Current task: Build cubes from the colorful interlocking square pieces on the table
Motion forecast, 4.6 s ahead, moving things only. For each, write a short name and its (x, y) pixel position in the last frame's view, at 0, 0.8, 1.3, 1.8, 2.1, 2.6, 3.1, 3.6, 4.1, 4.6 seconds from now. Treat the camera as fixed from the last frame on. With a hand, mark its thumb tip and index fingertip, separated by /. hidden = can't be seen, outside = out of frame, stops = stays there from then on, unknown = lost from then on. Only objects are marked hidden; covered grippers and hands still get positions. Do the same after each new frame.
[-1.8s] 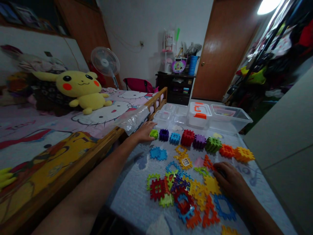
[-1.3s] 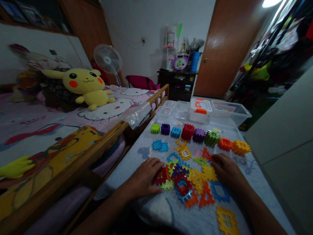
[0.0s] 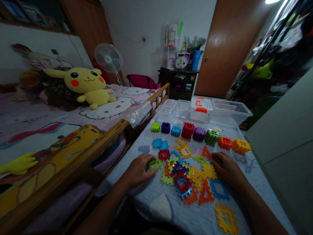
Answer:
lime green solid square piece: (167, 178) (167, 178) (171, 177) (169, 177) (167, 177) (165, 171) (163, 171) (149, 157) (152, 161) (152, 161)
left hand: (155, 169)/(157, 163) (165, 183)/(166, 172) (168, 180)/(173, 173) (166, 181)/(166, 181) (162, 181)/(162, 183) (164, 164)/(166, 166) (167, 183)/(169, 165) (152, 166)/(156, 152) (150, 172)/(157, 158) (150, 168)/(156, 159)

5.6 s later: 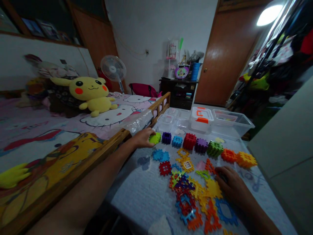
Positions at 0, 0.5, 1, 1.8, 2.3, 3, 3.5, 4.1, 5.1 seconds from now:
yellow square frame piece: (183, 155) (183, 155) (183, 155) (183, 155) (183, 155) (183, 155) (183, 155) (183, 155) (187, 160)
left hand: (153, 145)/(156, 137) (154, 139)/(158, 133) (154, 141)/(159, 134) (157, 149)/(156, 145) (159, 151)/(160, 149) (160, 155)/(163, 151) (156, 153)/(161, 151) (153, 154)/(158, 152) (154, 153)/(158, 152)
right hand: (216, 176)/(214, 173) (216, 175)/(214, 173) (217, 176)/(214, 173) (217, 175)/(214, 171) (218, 175)/(213, 172) (221, 177)/(216, 170) (219, 174)/(215, 171) (217, 175)/(211, 174) (189, 168)/(182, 158)

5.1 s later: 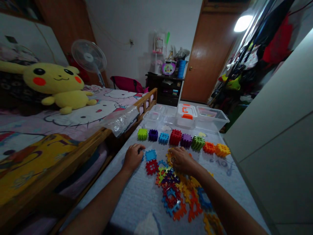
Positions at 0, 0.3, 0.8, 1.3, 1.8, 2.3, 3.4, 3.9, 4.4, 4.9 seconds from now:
yellow window square piece: (171, 157) (177, 162) (189, 168) (190, 169) (192, 171) (193, 172) (193, 171) (192, 171) stops
yellow square frame piece: (174, 156) (175, 157) (177, 158) (177, 158) (178, 159) (194, 160) (194, 169) stops
right hand: (175, 162)/(169, 153) (180, 164)/(178, 164) (191, 172)/(186, 167) (191, 167)/(186, 162) (185, 160)/(182, 161) (199, 157)/(196, 157) (198, 177)/(188, 163) (198, 178)/(187, 163) (196, 178)/(188, 164) (198, 178)/(190, 164)

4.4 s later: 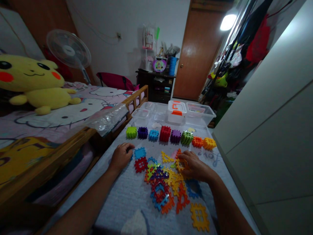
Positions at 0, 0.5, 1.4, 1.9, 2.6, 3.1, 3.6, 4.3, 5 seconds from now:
yellow square frame piece: (180, 164) (180, 163) (205, 144) (211, 141) stops
yellow solid square piece: (185, 172) (185, 172) (185, 172) (185, 172) (185, 172) (185, 172) (183, 170) (194, 161) (194, 161)
right hand: (184, 172)/(177, 159) (186, 172)/(179, 159) (202, 150)/(200, 140) (212, 145)/(208, 137) (212, 147)/(206, 137) (204, 159)/(200, 154) (186, 177)/(182, 165) (196, 164)/(193, 156) (189, 162)/(186, 159)

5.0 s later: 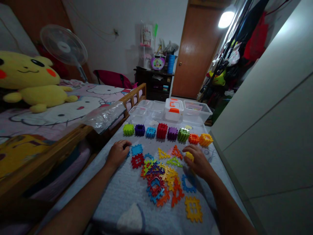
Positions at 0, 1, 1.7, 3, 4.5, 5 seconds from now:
yellow lattice square piece: (169, 172) (166, 169) (175, 153) (190, 155) (194, 153) (193, 153)
right hand: (185, 157)/(182, 155) (169, 167)/(166, 168) (180, 162)/(178, 160) (191, 159)/(189, 150) (193, 158)/(191, 148) (194, 158)/(191, 149)

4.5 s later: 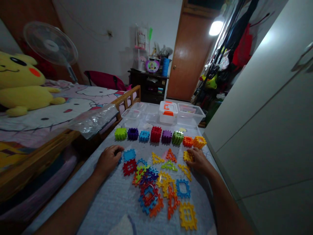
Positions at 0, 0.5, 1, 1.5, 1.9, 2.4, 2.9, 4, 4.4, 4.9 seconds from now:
yellow lattice square piece: (188, 156) (187, 156) (200, 144) (200, 140) stops
red square frame piece: (149, 194) (149, 194) (149, 194) (149, 194) (149, 194) (149, 194) (149, 194) (150, 187) (160, 167) (170, 159)
light blue window square piece: (149, 202) (149, 202) (149, 202) (149, 202) (149, 202) (149, 202) (149, 202) (155, 178) (157, 171) (166, 174)
left hand: (121, 153)/(123, 151) (121, 153)/(123, 151) (121, 153)/(123, 151) (120, 152)/(123, 151) (121, 152)/(123, 151) (121, 153)/(123, 151) (120, 153)/(123, 151) (119, 153)/(123, 151) (125, 153)/(126, 153) (132, 175)/(133, 161)
right hand: (188, 162)/(186, 151) (188, 162)/(186, 152) (199, 150)/(197, 141) (203, 143)/(199, 135) (202, 145)/(199, 133) (202, 144)/(202, 131) (181, 164)/(179, 163) (151, 202)/(143, 184) (163, 170)/(158, 169) (171, 159)/(170, 157)

